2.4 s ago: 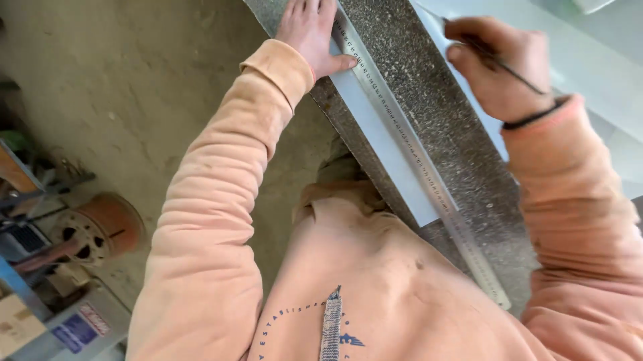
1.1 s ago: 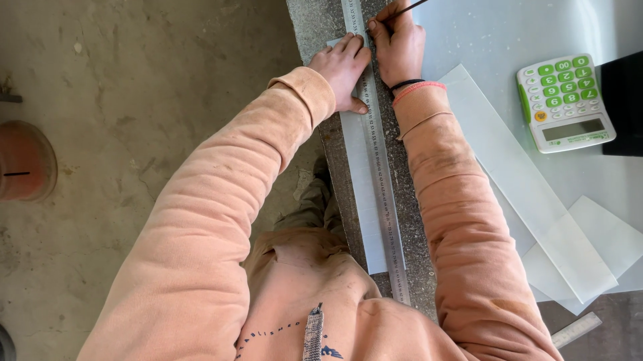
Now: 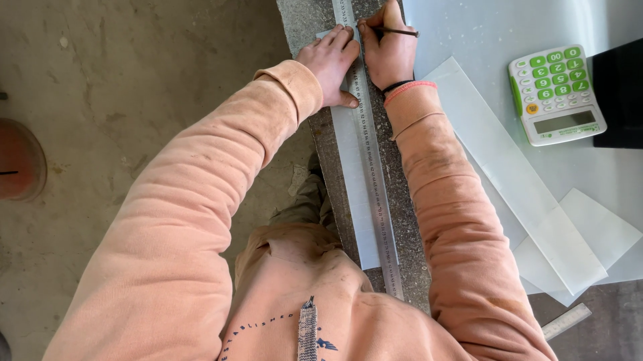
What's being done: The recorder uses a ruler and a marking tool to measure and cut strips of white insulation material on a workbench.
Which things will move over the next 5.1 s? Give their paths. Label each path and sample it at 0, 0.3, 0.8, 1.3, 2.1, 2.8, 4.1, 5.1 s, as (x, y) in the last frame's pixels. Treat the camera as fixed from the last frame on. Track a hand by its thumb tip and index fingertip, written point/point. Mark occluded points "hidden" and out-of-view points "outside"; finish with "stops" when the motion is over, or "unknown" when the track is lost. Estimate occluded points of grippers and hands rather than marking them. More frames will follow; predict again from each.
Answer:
thin dark metal scribe: (392, 30) (398, 46) (406, 72) (411, 92) (412, 89) (422, 143) (426, 179) (420, 182)
left hand: (352, 107)/(353, 45) (353, 105)/(354, 40) (351, 102)/(352, 45) (353, 100)/(354, 40) (362, 138)/(361, 82) (364, 137)/(365, 83) (377, 206)/(371, 154) (378, 245)/(377, 193)
right hand: (363, 22)/(375, 20) (366, 40)/(378, 38) (371, 65)/(384, 66) (374, 88)/(387, 88) (371, 83)/(386, 87) (382, 136)/(400, 144) (387, 172)/(405, 179) (388, 180)/(404, 182)

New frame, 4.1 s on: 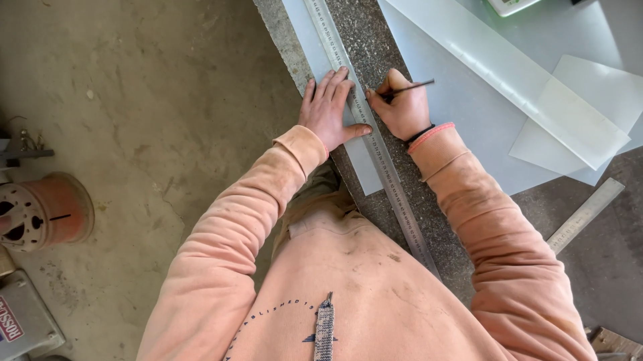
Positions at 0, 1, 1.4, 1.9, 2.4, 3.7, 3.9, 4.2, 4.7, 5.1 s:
thin dark metal scribe: (406, 88) (397, 91) (414, 135) (430, 170) (440, 185) (390, 21) (380, 12) (370, 21) outside outside
left hand: (368, 134)/(350, 83) (378, 172)/(363, 118) (376, 172)/(362, 118) (374, 172)/(361, 119) (376, 171)/(361, 118) (286, 28)/outside (284, 30)/outside (284, 31)/outside (285, 25)/outside (284, 29)/outside
right hand: (368, 93)/(386, 95) (369, 98)/(385, 97) (384, 136)/(399, 137) (397, 170)/(413, 173) (401, 182)/(418, 187) (348, 4)/(354, 8) outside outside outside outside

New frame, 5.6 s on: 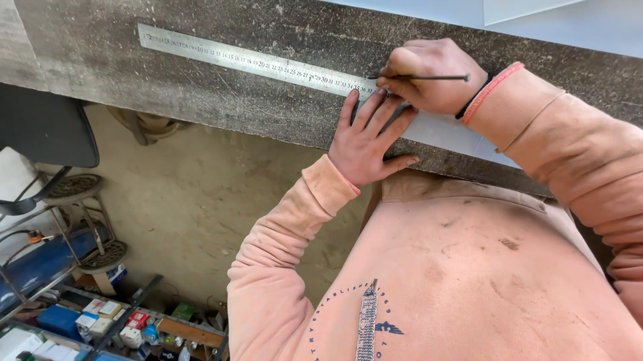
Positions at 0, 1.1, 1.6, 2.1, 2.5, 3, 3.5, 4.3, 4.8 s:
long steel ruler: (352, 84) (352, 84) (528, 124) (597, 105) outside stops
thin dark metal scribe: (424, 77) (499, 102) (594, 142) outside outside stops
white insulation strip: (462, 138) (462, 138) (462, 138) (473, 136) (537, 193) outside outside (634, 280) (642, 321)
left hand: (418, 158)/(413, 110) (416, 160)/(412, 112) (467, 184)/(501, 168) (433, 174)/(461, 161) (476, 234)/(503, 231) outside outside outside outside
right hand: (384, 88)/(394, 77) (454, 100)/(462, 90) (559, 145)/(587, 115) outside outside outside outside outside outside

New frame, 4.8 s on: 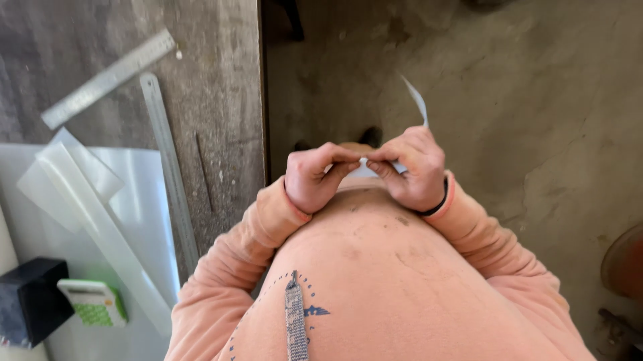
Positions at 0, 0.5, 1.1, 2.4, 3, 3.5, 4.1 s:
white insulation strip: (366, 168) (358, 144) (332, 150) (335, 150) (334, 147) (335, 152) (339, 149)
left hand: (356, 161)/(356, 156) (344, 136)/(345, 128) (318, 147)/(320, 142) (329, 153)/(314, 151) (320, 153)/(314, 144) (326, 155)/(318, 154) (330, 156)/(326, 150)
right hand: (368, 159)/(376, 156) (369, 141)/(377, 133) (330, 157)/(330, 147) (331, 157)/(339, 151) (336, 155)/(335, 143) (335, 156)/(346, 157) (343, 154)/(342, 150)

